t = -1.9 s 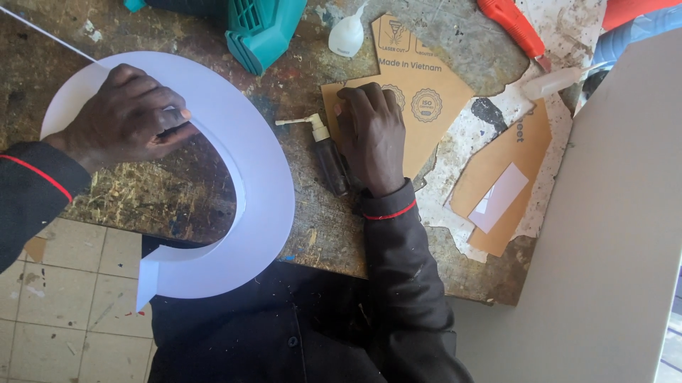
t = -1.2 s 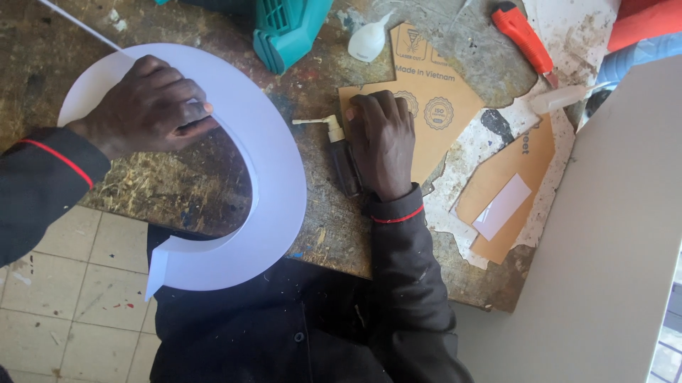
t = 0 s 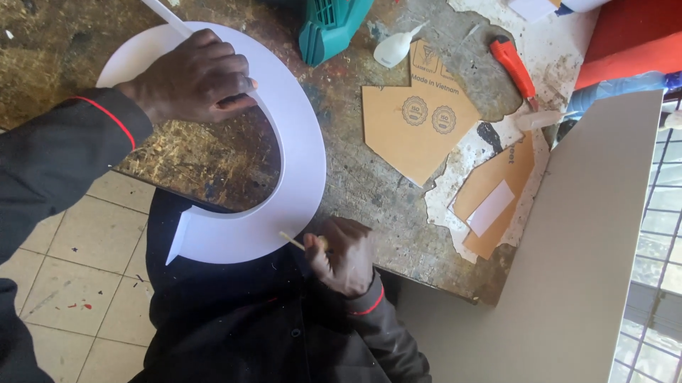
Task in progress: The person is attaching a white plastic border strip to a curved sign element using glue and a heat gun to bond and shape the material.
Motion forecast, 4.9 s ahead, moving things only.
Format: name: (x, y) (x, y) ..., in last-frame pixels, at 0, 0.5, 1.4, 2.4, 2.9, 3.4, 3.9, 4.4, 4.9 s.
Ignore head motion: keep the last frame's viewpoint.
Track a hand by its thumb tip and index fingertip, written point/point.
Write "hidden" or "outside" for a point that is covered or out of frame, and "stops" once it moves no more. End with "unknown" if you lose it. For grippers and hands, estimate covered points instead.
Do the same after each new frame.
white curved sign letter with border strip: (299, 149) (299, 156) (299, 156) (277, 199) (277, 187) (277, 180) (275, 176) stops
small brown spray bottle: (318, 246) (364, 186) (408, 141) stops
left hand: (252, 101)/(250, 83) (254, 97)/(249, 82) (255, 98)/(252, 87) (258, 122)/(265, 126) (225, 94)/(227, 48) (224, 98)/(209, 71) (238, 98)/(212, 70) (243, 105)/(224, 73) (247, 108)/(217, 74)
right hand: (310, 235)/(327, 252) (368, 173)/(370, 196) (305, 114)/(301, 118) (263, 140)/(274, 149) (266, 140)/(276, 157) (264, 139)/(279, 157) (263, 137)/(279, 157) stops

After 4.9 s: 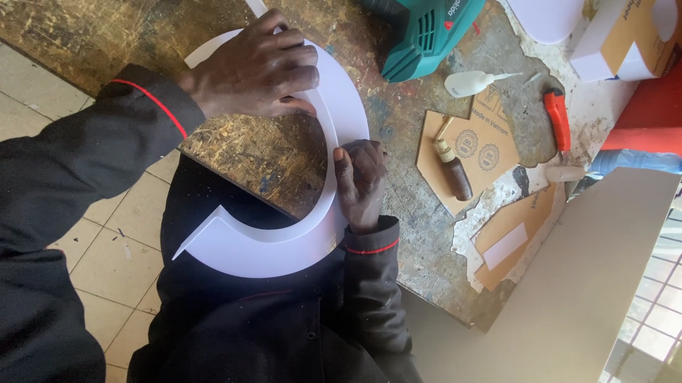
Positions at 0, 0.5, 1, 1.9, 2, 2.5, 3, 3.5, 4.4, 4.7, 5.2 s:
white curved sign letter with border strip: (335, 186) (333, 188) (343, 180) (345, 178) (345, 176) (343, 172) (339, 176) (341, 184) (342, 181) (347, 177) (338, 185)
teal heat gun: (434, 27) (434, 27) (434, 27) (515, 22) (533, 132) (498, 232) (575, 162) (525, 121) outside stops
brown 'Made in Vietnam' sheet offcut: (470, 148) (470, 148) (470, 148) (470, 148) (470, 148) (470, 148) (470, 148) (470, 148) (466, 147) (465, 170) (430, 219)
left hand: (317, 113)/(305, 77) (322, 118)/(305, 79) (317, 120)/(302, 79) (320, 116)/(302, 75) (318, 115)/(303, 70) (312, 107)/(307, 74) (310, 118)/(300, 78) (316, 117)/(323, 66) (314, 119)/(307, 76) (319, 119)/(307, 78) (317, 123)/(303, 79)
right hand: (339, 151)/(340, 166) (340, 151)/(342, 171) (374, 101)/(367, 68) (459, 26)/outside (514, 97)/(531, 66) (486, 219)/(498, 201) (403, 115)/(425, 88) (375, 77)/(412, 20) (466, 146)/(523, 127) (481, 170)/(513, 162) (465, 222)/(453, 205)

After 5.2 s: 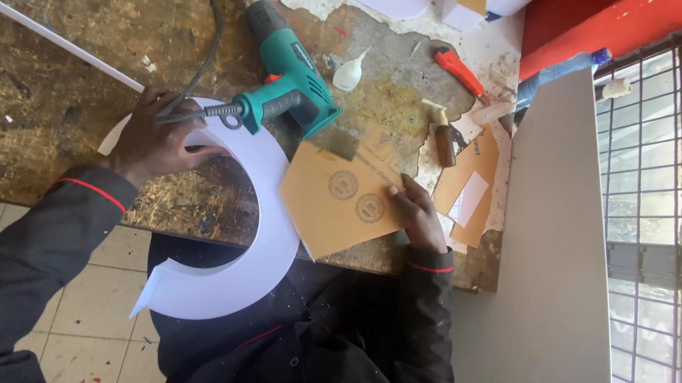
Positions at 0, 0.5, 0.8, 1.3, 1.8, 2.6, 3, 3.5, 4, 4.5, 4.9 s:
white curved sign letter with border strip: (273, 202) (277, 201) (276, 200) (277, 203) (273, 206) (275, 216) stops
teal heat gun: (293, 72) (293, 72) (293, 72) (293, 72) (276, 34) (308, 125) (331, 127) (299, 112) (260, 96) (308, 118) (321, 134)
brown 'Made in Vietnam' sheet offcut: (346, 194) (336, 138) (311, 115) (271, 136) stops
left hand: (229, 157)/(199, 127) (224, 151)/(204, 125) (223, 154)/(202, 129) (222, 154)/(202, 128) (221, 151)/(202, 126) (220, 148)/(202, 124) (222, 147)/(225, 116) (224, 148)/(223, 120) (223, 148)/(220, 121) (208, 136)/(200, 114) (200, 129)/(192, 120)
right hand: (389, 186)/(379, 177) (378, 140)/(371, 132) (350, 138)/(356, 127) (345, 171)/(336, 152) (308, 107)/(318, 86) (349, 149)/(360, 140) (361, 137)/(377, 129) (337, 121)/(350, 106) (315, 109)/(325, 81) (358, 122)/(366, 103) (377, 136)/(386, 111)

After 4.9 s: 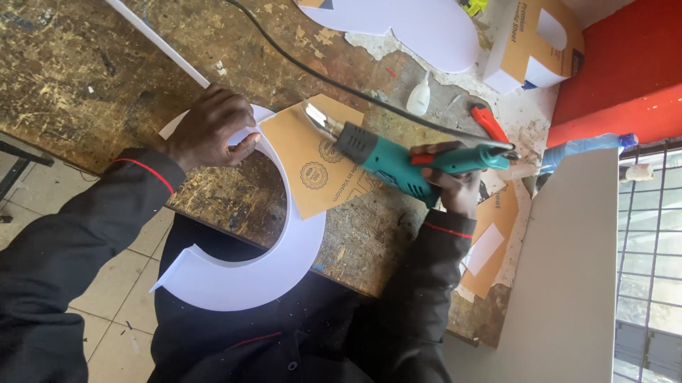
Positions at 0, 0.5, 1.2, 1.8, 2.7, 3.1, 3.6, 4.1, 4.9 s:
teal heat gun: (396, 165) (399, 177) (415, 198) (420, 190) (414, 185) stops
left hand: (254, 135)/(250, 126) (246, 126)/(249, 125) (253, 128)/(240, 115) (251, 124)/(239, 116) (248, 125)/(239, 116) (247, 123)/(236, 119) stops
right hand: (416, 174)/(427, 153) (425, 176)/(433, 159) (449, 177)/(453, 160) (453, 179)/(460, 164) (443, 186)/(453, 170) (441, 196)/(450, 180) (441, 206)/(437, 184) (439, 202)/(433, 183) (441, 184)/(449, 166)

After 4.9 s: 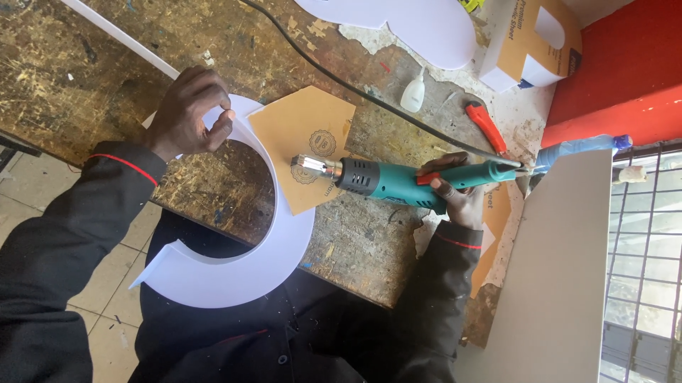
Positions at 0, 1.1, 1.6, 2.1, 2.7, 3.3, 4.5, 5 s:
teal heat gun: (403, 184) (402, 160) (403, 160) (404, 160) (406, 167) stops
left hand: (229, 112)/(223, 109) (233, 114)/(217, 104) (209, 106)/(209, 105) (213, 100)/(198, 99) (213, 97)/(183, 84) (188, 86)/(183, 89) (191, 79)/(188, 79) (187, 77)/(187, 64)
right hand: (431, 182)/(440, 165) (429, 119)/(468, 96) (426, 118)/(455, 93) (424, 117)/(453, 94) (414, 121)/(432, 91) stops

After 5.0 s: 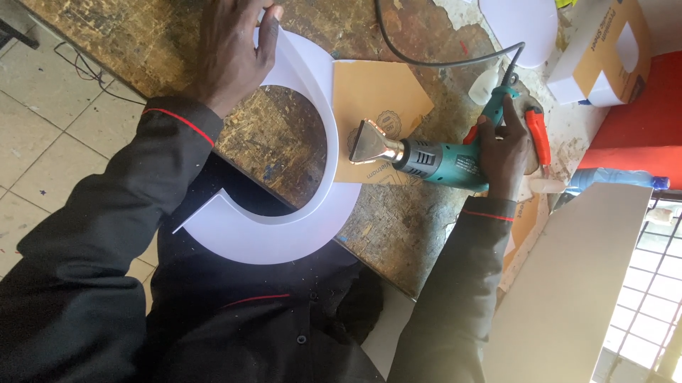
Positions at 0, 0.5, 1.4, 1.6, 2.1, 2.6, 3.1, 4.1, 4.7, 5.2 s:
teal heat gun: (460, 165) (457, 164) (454, 165) (456, 167) (463, 120) (458, 119) (468, 113) (507, 123) stops
small white glue bottle: (484, 86) (484, 86) (484, 86) (484, 86) (484, 86) (484, 86) (484, 86) (484, 86) (487, 83) (508, 54)
left hand: (275, 9)/outside (276, 11)/outside (274, 6)/(265, 14) (276, 7)/(269, 12) (278, 10)/(267, 20) (286, 12)/(269, 22) (281, 13)/(269, 22) stops
right hand: (484, 118)/(509, 94) (478, 116)/(509, 92) (477, 131)/(512, 94) (495, 118)/(527, 94) (489, 96)/(589, 99) (494, 107)/(582, 102) (511, 118)/(538, 112) (481, 164)/(500, 125) (495, 82)/(510, 74) (496, 54)/(499, 62)

